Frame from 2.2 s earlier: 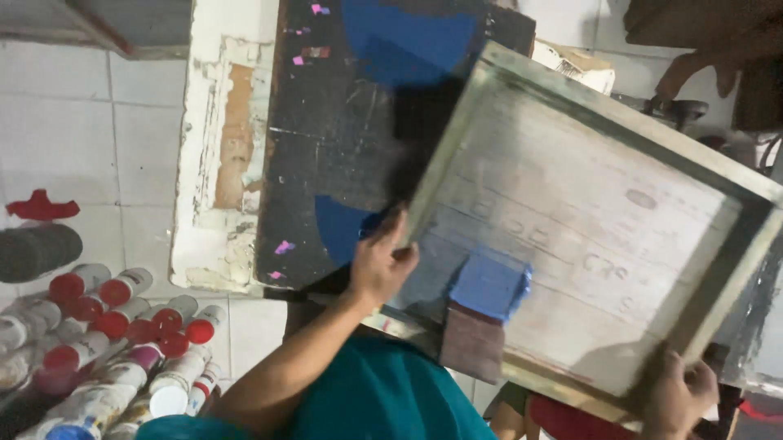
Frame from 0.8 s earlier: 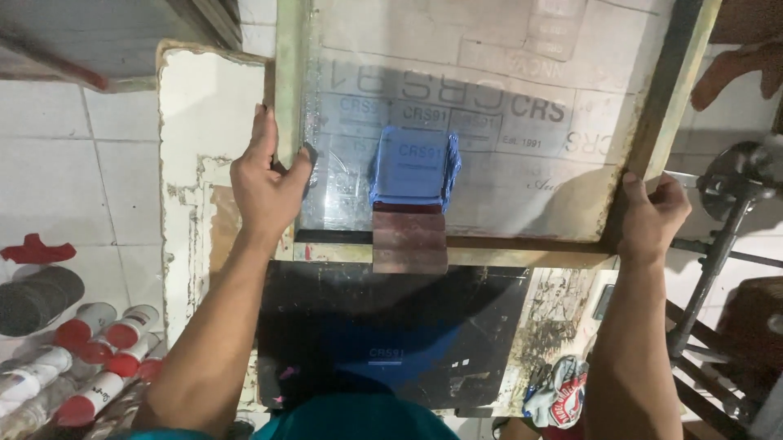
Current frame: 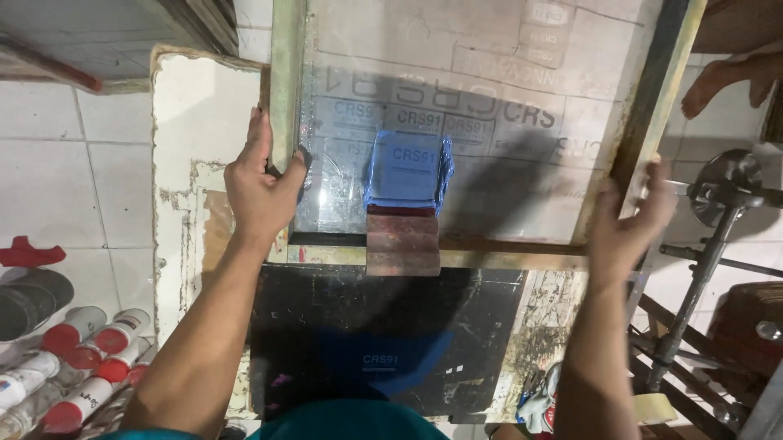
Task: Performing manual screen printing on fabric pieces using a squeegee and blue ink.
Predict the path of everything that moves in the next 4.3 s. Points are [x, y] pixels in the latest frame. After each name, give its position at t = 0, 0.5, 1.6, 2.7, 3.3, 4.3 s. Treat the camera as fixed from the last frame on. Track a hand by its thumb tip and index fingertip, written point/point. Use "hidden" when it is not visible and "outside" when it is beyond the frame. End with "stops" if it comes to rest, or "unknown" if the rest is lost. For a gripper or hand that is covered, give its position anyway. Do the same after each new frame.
small brown squeegee: [403, 242] [409, 222] [427, 208] [415, 230] [416, 220] [411, 244]
right hand: [612, 184]/[666, 166] [420, 237]/[411, 213] [432, 221]/[438, 214] [428, 240]/[418, 225] [430, 228]/[423, 212] [417, 274]/[416, 239]

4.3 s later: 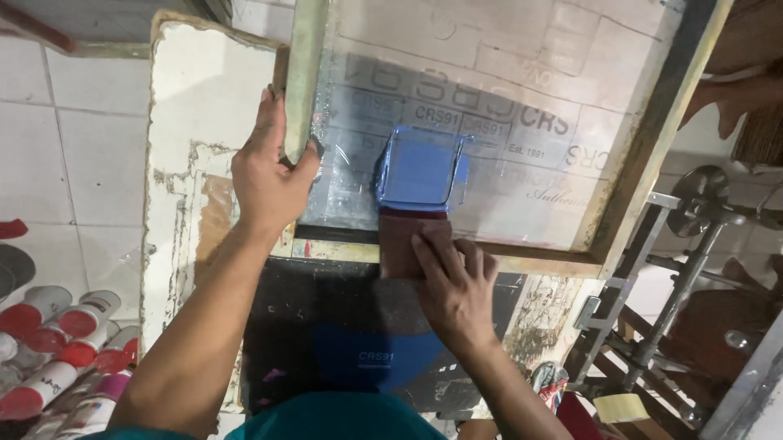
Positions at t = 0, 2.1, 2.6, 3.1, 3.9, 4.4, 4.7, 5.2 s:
wooden screen printing frame: [492, 112] outside outside outside [458, 267] [458, 251] stops
small brown squeegee: [414, 243] outside outside outside [393, 388] [393, 371] stops
left hand: [311, 142]/[276, 95] outside outside outside [293, 322]/[266, 294] [292, 301]/[265, 272] stops

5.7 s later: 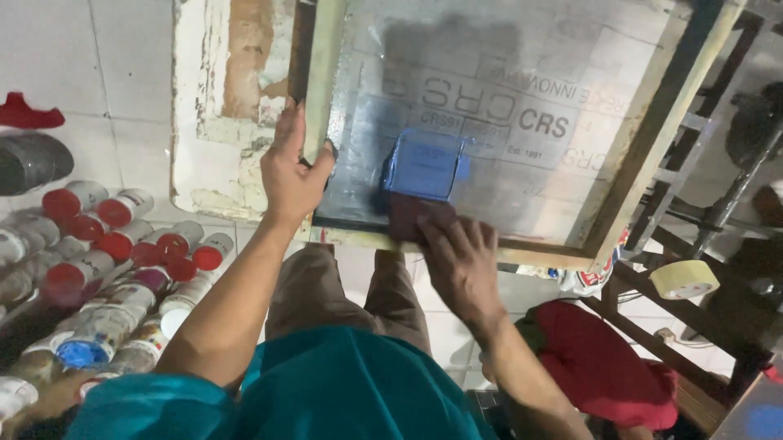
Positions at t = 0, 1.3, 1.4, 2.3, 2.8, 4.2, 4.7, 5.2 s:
wooden screen printing frame: [499, 116] [494, 113] [493, 113] [499, 108] [495, 113] [643, 339] [663, 356] [670, 254]
small brown squeegee: [421, 220] [431, 171] [423, 205] [426, 213] [434, 156] [525, 412] [505, 408] [512, 339]
left hand: [329, 145]/[303, 102] [325, 142]/[299, 101] [326, 142]/[301, 101] [327, 144]/[302, 100] [326, 143]/[300, 102] [495, 302]/[502, 262] [511, 293]/[537, 249] [491, 221]/[509, 180]
right hand: [424, 242]/[420, 224] [441, 182]/[431, 168] [431, 216]/[422, 202] [438, 222]/[425, 207] [446, 164]/[434, 150] unknown

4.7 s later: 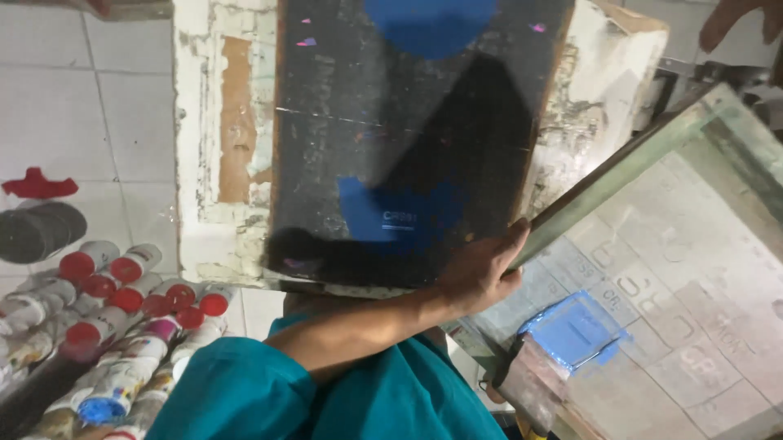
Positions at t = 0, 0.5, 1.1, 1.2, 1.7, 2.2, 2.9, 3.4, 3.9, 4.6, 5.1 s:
wooden screen printing frame: [679, 299] [670, 210] outside outside outside outside outside outside outside outside outside
small brown squeegee: [535, 381] [533, 320] [413, 128] [411, 116] [411, 103] [412, 101] [412, 43] outside outside [417, 38] [414, 83]
left hand: [522, 269]/[538, 220] [490, 203]/[499, 160] [315, 22]/outside [308, 11]/outside outside outside outside outside outside outside outside

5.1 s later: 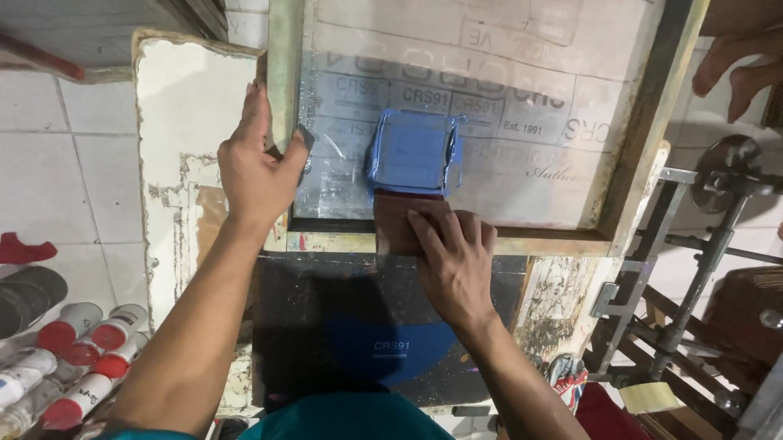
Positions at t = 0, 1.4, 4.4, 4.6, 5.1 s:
wooden screen printing frame: [475, 95] [481, 94] outside outside [455, 283]
small brown squeegee: [410, 224] [412, 212] outside outside [387, 395]
left hand: [297, 131]/[261, 85] [311, 133]/[264, 88] outside [445, 438]/[441, 398] [292, 336]/[268, 314]
right hand: [427, 249]/[416, 214] [414, 221]/[421, 204] outside outside [581, 343]/[590, 374]

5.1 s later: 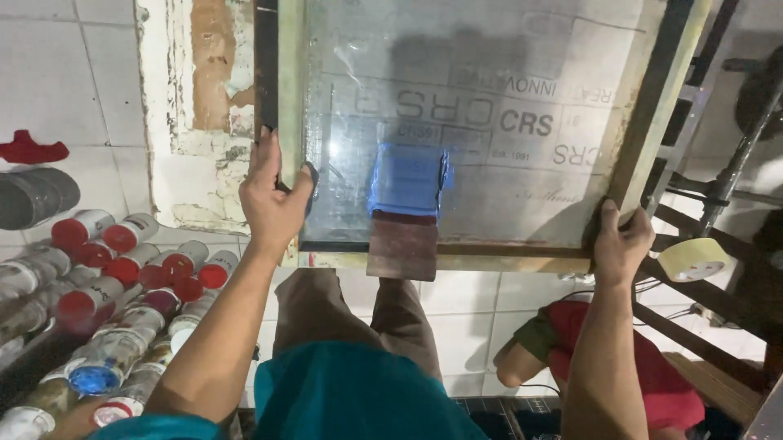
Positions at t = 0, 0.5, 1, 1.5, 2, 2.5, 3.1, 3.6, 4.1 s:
wooden screen printing frame: [477, 115] [469, 104] [468, 101] [467, 101] [459, 101] stops
small brown squeegee: [403, 246] [402, 234] [406, 229] [404, 227] [407, 212] [404, 170] [407, 194] [406, 214] [406, 211]
right hand: [614, 204]/[623, 234] [608, 186]/[611, 206] [605, 178]/[606, 190] [404, 261]/[397, 228] [411, 217]/[416, 215] [417, 189]/[407, 170] [415, 197]/[412, 191] [417, 222]/[402, 209] [415, 215]/[404, 205]

